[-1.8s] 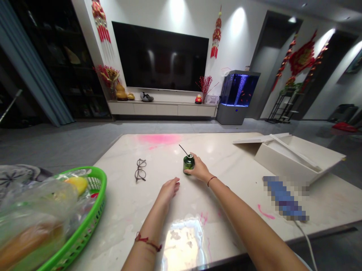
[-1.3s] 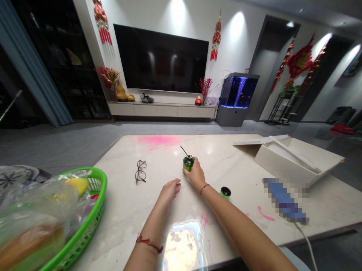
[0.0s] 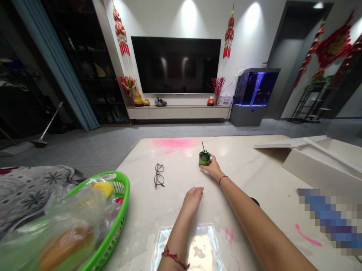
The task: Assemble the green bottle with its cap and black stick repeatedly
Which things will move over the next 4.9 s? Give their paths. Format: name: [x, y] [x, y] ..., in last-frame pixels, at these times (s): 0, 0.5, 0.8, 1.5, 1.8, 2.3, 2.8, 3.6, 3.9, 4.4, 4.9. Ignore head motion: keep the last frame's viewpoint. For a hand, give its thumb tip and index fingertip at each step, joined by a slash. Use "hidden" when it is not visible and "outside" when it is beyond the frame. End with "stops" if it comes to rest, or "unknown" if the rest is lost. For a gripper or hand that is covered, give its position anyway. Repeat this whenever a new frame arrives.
thin black stick: [203, 147] [203, 147] [206, 148] [207, 148] [212, 147] [214, 147] [215, 145] [214, 143] [210, 142] [209, 142] [207, 141]

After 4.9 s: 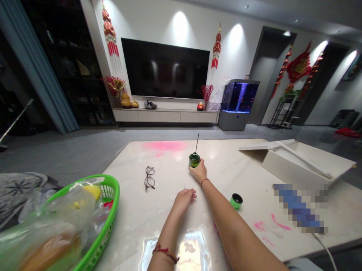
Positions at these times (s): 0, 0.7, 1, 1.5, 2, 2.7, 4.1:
thin black stick: [197, 144] [194, 143] [194, 143] [192, 144] [190, 144] [191, 144] [187, 143]
left hand: [195, 189]/[196, 193] [198, 191]/[197, 194] [200, 194]/[197, 193] [199, 197]/[197, 194] [198, 197]/[197, 193] [197, 197]/[197, 193] [195, 192]/[196, 194]

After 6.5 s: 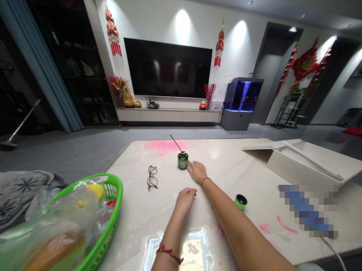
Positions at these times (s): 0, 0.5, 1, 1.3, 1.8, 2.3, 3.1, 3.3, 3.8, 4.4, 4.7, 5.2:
thin black stick: [176, 144] [176, 144] [176, 144] [176, 144] [176, 144] [176, 144] [176, 144] [176, 144] [185, 135] [186, 152] [180, 152] [179, 151]
left hand: [195, 190]/[197, 192] [191, 188]/[194, 188] [189, 186]/[192, 187] [190, 187]/[192, 188] [184, 183]/[187, 184] [184, 187]/[180, 168] [183, 185]/[184, 183] [183, 185]/[183, 183] [185, 186]/[186, 184] [185, 183]/[188, 185] [186, 185]/[189, 184] [187, 187]/[189, 185]
right hand: [188, 168]/[188, 161] [187, 168]/[188, 162] [188, 168]/[188, 163] [187, 169]/[189, 165] [187, 169]/[188, 165] [212, 175]/[201, 157] [196, 163]/[197, 164] [185, 152]/[183, 150] [185, 134]/[184, 135] [184, 153]/[185, 154] [183, 154]/[183, 152] [183, 155]/[181, 152]

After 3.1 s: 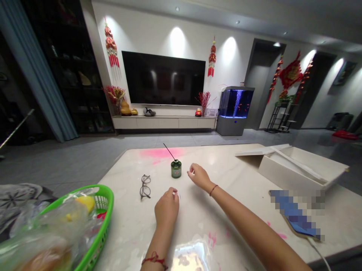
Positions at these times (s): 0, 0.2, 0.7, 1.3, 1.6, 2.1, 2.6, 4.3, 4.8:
thin black stick: [170, 152] [170, 152] [179, 143] [180, 160] [174, 161] [173, 160] [176, 160] [208, 205] [208, 205]
right hand: [189, 172]/[190, 172] [178, 160]/[177, 158] [178, 143]/[178, 143] [178, 162]/[178, 162] [177, 163]/[177, 161] [176, 163]/[175, 161] [176, 163]/[175, 161] [209, 204]/[207, 194] [181, 177]/[185, 161]

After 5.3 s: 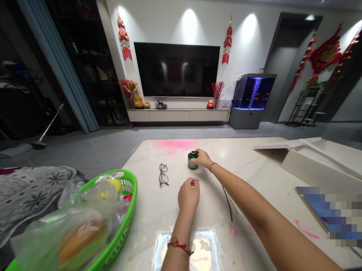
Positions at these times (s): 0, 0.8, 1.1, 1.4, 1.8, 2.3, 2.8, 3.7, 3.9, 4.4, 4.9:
green glass bottle: [193, 160] [206, 184] [206, 182] [206, 182] [212, 187] stops
shiny green cap: [252, 203] [252, 203] [248, 197] [230, 172] [223, 170] [220, 174] [212, 177] [219, 177] stops
left hand: [196, 182]/[199, 183] [208, 193]/[202, 180] [209, 190]/[203, 179] [213, 188]/[201, 179] [219, 195]/[209, 182] [220, 196]/[210, 181] [221, 196]/[209, 181] [223, 198]/[213, 182] [222, 197]/[212, 183] [220, 197]/[211, 184] [222, 197]/[213, 182]
right hand: [191, 162]/[194, 154] [239, 200]/[235, 184] [246, 202]/[245, 197] [228, 176]/[224, 172] [220, 171]/[225, 166] [224, 173]/[215, 171] [232, 166]/[224, 164] [221, 183]/[217, 166] [218, 185]/[212, 170] [214, 183]/[212, 168] [216, 184]/[212, 174]

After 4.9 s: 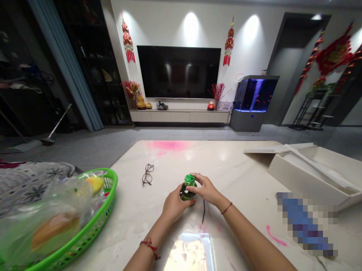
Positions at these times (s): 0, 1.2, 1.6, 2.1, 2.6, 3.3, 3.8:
green glass bottle: [188, 192] [191, 192] [192, 189] stops
shiny green cap: [189, 181] [191, 179] [193, 176] stops
thin black stick: [204, 203] [204, 203] [204, 203] [204, 203] [203, 190] [207, 192] [207, 192]
left hand: [194, 201]/[190, 186] [192, 202]/[188, 186] [188, 190]/[188, 181] [190, 193]/[187, 181] [191, 192]/[188, 182] [188, 190]/[189, 195] [186, 182]/[178, 200]
right hand: [187, 188]/[186, 178] [195, 184]/[198, 172] [200, 186]/[197, 179] [206, 196]/[207, 190] [205, 186]/[204, 183] [215, 186]/[213, 191] [216, 187]/[224, 204]

